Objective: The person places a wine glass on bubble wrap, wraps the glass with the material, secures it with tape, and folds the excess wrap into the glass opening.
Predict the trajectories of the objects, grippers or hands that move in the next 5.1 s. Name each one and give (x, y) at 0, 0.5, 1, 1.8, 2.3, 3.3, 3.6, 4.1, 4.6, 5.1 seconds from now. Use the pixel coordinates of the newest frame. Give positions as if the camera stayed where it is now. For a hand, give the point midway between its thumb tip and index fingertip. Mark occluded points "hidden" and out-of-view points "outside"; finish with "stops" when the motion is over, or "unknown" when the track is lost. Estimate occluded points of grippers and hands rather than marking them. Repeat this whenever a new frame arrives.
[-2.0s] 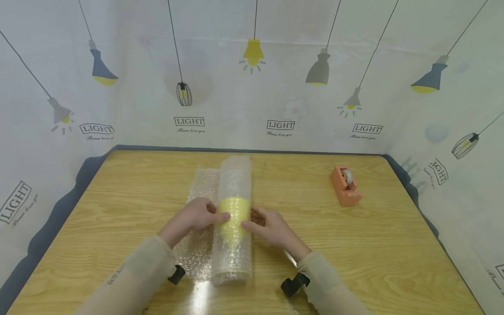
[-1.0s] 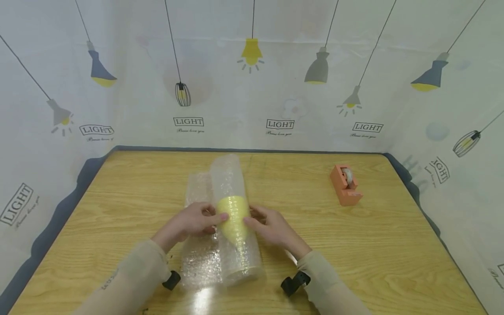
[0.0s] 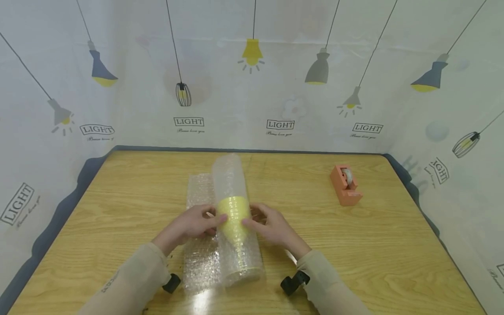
bubble wrap sheet: (228, 224) (233, 224) (238, 224) (237, 224) (236, 224) (231, 224) (230, 224) (228, 224) stops
left hand: (227, 216) (230, 219) (233, 212) (234, 208) (237, 212) (226, 214) (221, 208) stops

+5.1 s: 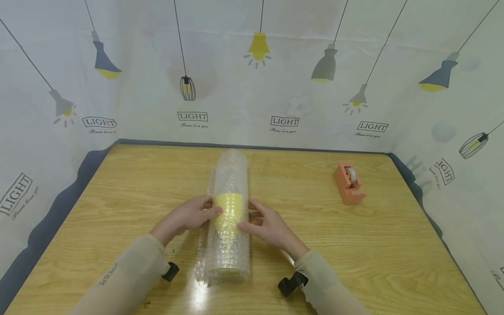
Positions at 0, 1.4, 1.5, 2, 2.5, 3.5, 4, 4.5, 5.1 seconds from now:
yellow wine glass: (229, 217) (225, 216) (226, 216) (234, 216) (241, 214) (241, 213) (242, 213) stops
bubble wrap sheet: (228, 220) (225, 218) (226, 218) (234, 217) (240, 217) (241, 215) (242, 215) stops
left hand: (222, 206) (214, 202) (215, 202) (226, 202) (242, 208) (242, 207) (242, 206) (239, 203) (236, 206)
right hand: (243, 208) (238, 209) (239, 209) (245, 208) (251, 205) (255, 203) (256, 203) stops

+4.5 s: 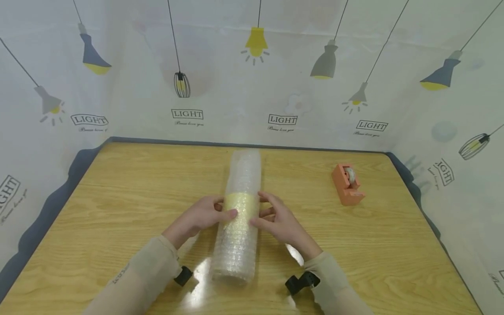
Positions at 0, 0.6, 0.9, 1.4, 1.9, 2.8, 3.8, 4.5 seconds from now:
right hand: (256, 203) (256, 203) (254, 204) (254, 205) (254, 205) (248, 205) (238, 206) (244, 206)

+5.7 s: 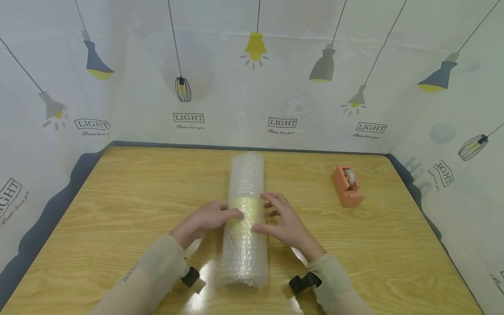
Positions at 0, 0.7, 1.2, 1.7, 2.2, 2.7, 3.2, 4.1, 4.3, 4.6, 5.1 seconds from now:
left hand: (239, 211) (235, 203) (239, 204) (241, 206) (239, 206) (237, 207) (237, 210) (248, 208) (251, 211) (249, 213) (245, 212)

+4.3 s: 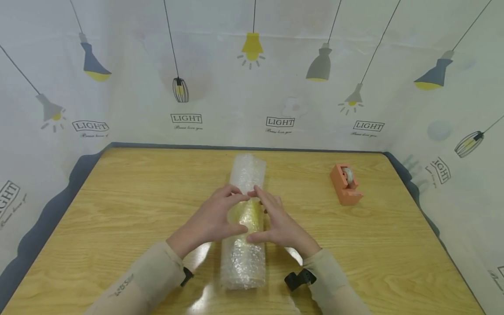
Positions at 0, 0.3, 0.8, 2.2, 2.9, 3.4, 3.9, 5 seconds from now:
right hand: (251, 209) (249, 209) (250, 210) (327, 189) (351, 189) (346, 190) (347, 191) (349, 183)

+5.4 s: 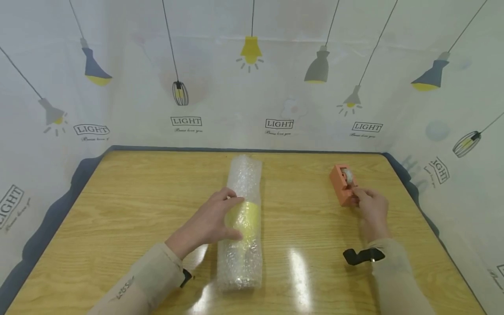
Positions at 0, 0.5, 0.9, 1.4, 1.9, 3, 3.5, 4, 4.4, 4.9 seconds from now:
piece of clear tape: (353, 188) (356, 193) (357, 196) (357, 202) (356, 202) (358, 201) (360, 202) (357, 206) (351, 208) (337, 209)
right hand: (349, 187) (355, 189) (357, 193) (351, 201) (349, 201) (352, 199) (353, 204) (355, 209) (346, 209) (332, 207)

